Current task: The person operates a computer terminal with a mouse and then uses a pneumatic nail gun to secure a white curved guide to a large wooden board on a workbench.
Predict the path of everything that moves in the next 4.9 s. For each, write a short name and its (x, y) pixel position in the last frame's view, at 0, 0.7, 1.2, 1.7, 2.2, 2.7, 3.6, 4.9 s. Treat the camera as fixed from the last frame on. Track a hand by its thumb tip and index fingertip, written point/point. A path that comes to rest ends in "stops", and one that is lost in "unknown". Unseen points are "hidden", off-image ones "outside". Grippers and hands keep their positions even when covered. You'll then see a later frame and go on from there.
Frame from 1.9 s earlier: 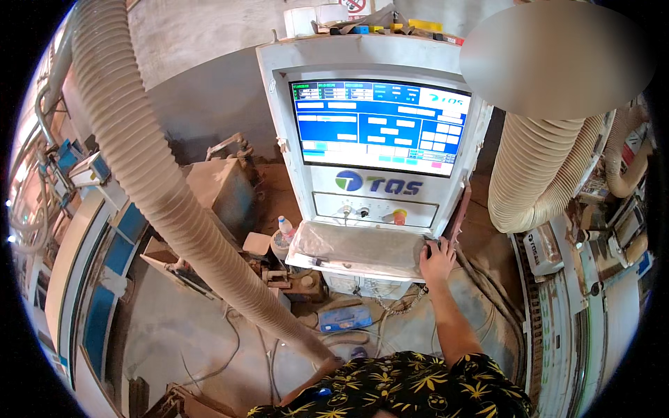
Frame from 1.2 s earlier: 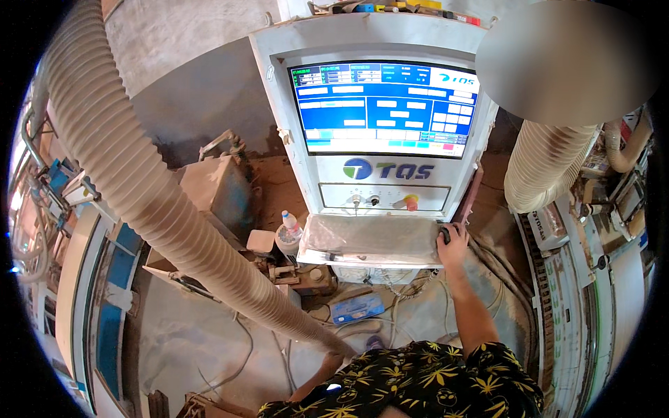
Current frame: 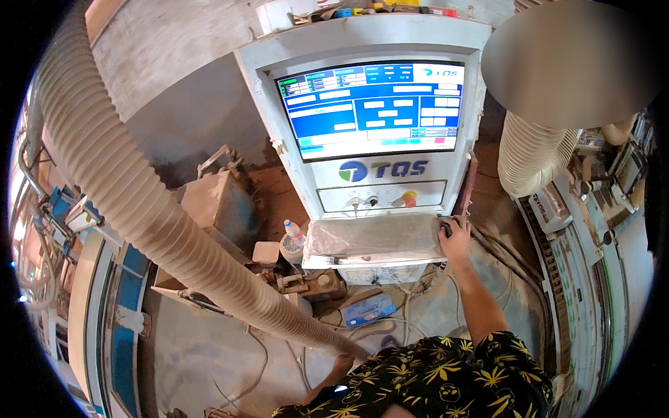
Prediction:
left hand: (355, 359)/(353, 358) (349, 360)/(347, 360) (348, 361)/(347, 361) (354, 370)/(354, 369) (358, 362)/(356, 362) (423, 334)/(418, 332) (521, 326)/(518, 320) (574, 398)/(573, 396)
right hand: (445, 229)/(448, 220) (444, 228)/(447, 218) (445, 227)/(447, 218) (445, 229)/(449, 218) (471, 252)/(477, 244) (498, 394)/(496, 399) outside unknown

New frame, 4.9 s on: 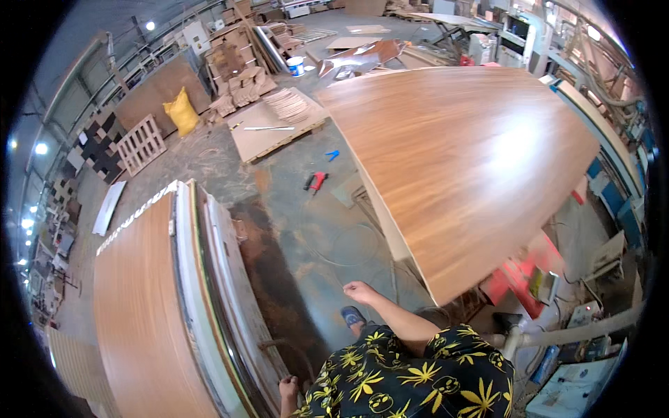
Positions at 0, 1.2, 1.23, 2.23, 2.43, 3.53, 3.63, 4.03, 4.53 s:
red pneumatic nail gun: (316, 182) (316, 182) (316, 182) (316, 182) (316, 182) (321, 181) (317, 179) (304, 178) (321, 155)
white flexible guide strip: (269, 129) (269, 129) (269, 129) (269, 129) (274, 131) (274, 116) (274, 109) (247, 96) (185, 116)
thin wooden stick: hidden (275, 126) (275, 126) (275, 126) (273, 128) (267, 138) (270, 141) (232, 155) (232, 155)
left hand: (297, 376)/(294, 377) (230, 219)/(229, 222) (229, 217)/(229, 220) (278, 140)/(278, 139) (288, 136)/(290, 132) (280, 126)/(283, 119) (276, 114)/(278, 107) (241, 84)/(236, 82) (192, 104)/(185, 104)
right hand: (345, 290)/(345, 289) (348, 210)/(351, 214) (345, 208)/(348, 213) (324, 218)/(333, 223) (325, 226)/(336, 229) (326, 220)/(335, 219) (323, 222)/(330, 222) (335, 223)/(333, 225) (343, 180)/(346, 184)

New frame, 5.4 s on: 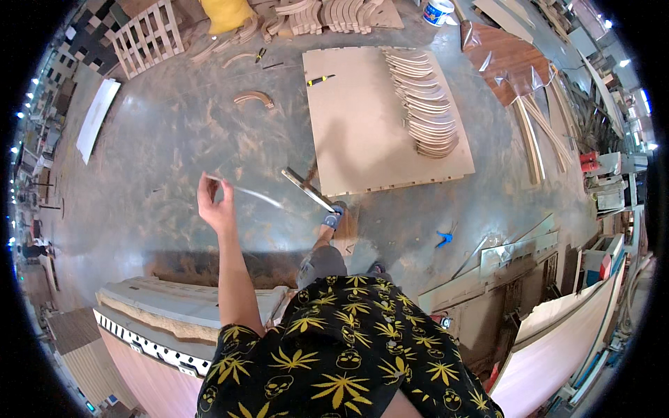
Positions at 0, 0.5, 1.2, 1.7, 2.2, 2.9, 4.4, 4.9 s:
red pneumatic nail gun: (440, 322) (423, 317) (403, 313) (396, 317) (405, 296) outside (30, 221) (40, 270)
white flexible guide strip: (254, 194) (245, 152) (249, 175) (271, 162) (293, 126) (519, 73) (78, 383) (50, 336)
left hand: (222, 182)/(205, 174) (228, 148)/(209, 138) (231, 149)/(212, 132) (250, 149)/(233, 134) (246, 101)/(235, 94) (390, 43)/(391, 42) (117, 364)/(121, 374) (80, 334)/(84, 340)
right hand: (440, 319)/(439, 320) (423, 318)/(424, 319) (408, 316)/(411, 317) (400, 317)/(404, 320) (393, 298)/(398, 299) (183, 416)/(181, 406) (27, 214)/(29, 218) (36, 268)/(37, 270)

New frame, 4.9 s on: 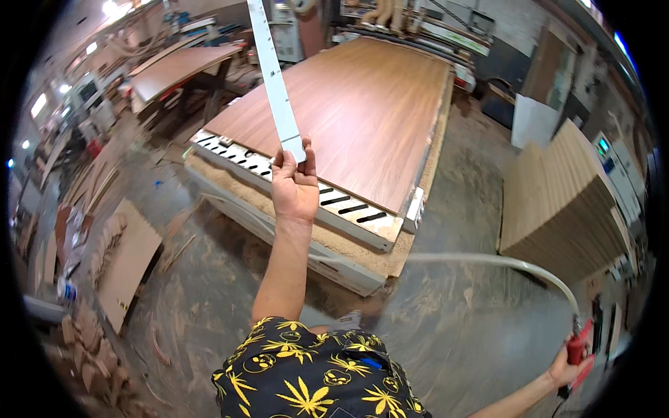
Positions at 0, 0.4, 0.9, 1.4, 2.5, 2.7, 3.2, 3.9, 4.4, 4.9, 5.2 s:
red pneumatic nail gun: (578, 353) (532, 209) (418, 187) (325, 179) (468, 68) (485, 79) (491, 91) (449, 142) (453, 124) (446, 136) (448, 131)
white flexible guide strip: (272, 78) (223, 149) outside hidden (305, 231) (353, 168) (373, 157) (363, 158) (361, 153) (365, 164) (364, 174)
left hand: (288, 150)/(293, 143) (281, 216)/(273, 212) (316, 413)/(298, 411) outside (390, 257)/(379, 259) (405, 211)/(398, 210) (417, 194)/(409, 201) (418, 196)/(388, 180) (410, 194)/(383, 175) (414, 210)/(387, 190) (416, 217)/(388, 199)
right hand: (591, 354)/(590, 349) (546, 202)/(537, 210) (423, 175)/(411, 189) (321, 167)/(314, 175) (471, 61)/(463, 53) (486, 75)/(479, 70) (490, 91)/(488, 93) (452, 146)/(447, 140) (459, 134)/(455, 132) (448, 141)/(453, 145) (449, 122)/(449, 132)

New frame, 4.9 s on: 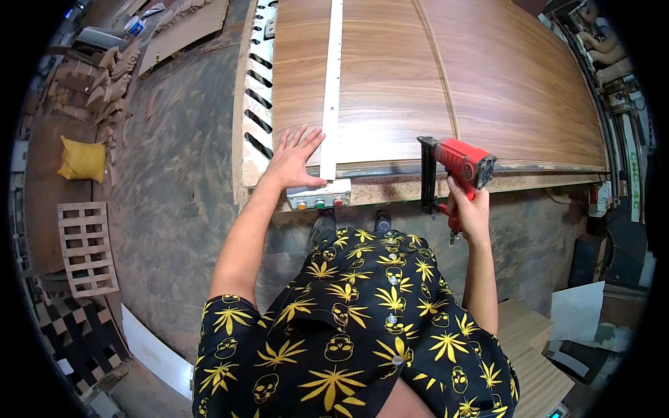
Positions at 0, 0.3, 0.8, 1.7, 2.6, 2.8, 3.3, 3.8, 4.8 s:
red pneumatic nail gun: (458, 172) (465, 168) (428, 171) (371, 162) (370, 163) (370, 162) (364, 149) stops
white flexible guide strip: (331, 86) (314, 93) (325, 83) (316, 81) stops
left hand: (323, 183)/(324, 133) (314, 191)/(309, 142) (330, 177)/(324, 129) (328, 170)/(323, 126) stops
right hand: (449, 180)/(452, 193) (480, 162)/(467, 173) (417, 183)/(422, 187) (362, 178)/(374, 176) (361, 174)/(373, 182) (360, 175)/(373, 184) (357, 161)/(366, 174) stops

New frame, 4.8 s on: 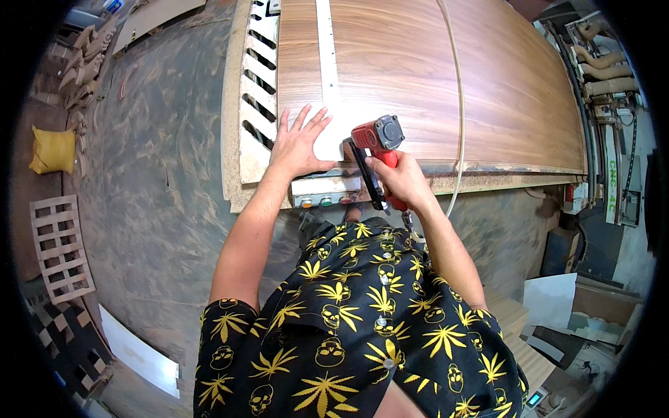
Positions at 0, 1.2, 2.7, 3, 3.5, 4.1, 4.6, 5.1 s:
red pneumatic nail gun: (377, 147) (379, 147) (376, 146) (376, 145) (375, 125) (374, 114) stops
right hand: (371, 161)/(378, 169) (372, 162)/(378, 168) (369, 160)/(376, 168) (368, 160)/(377, 169) (369, 139)/(377, 152) (365, 125)/(375, 139) stops

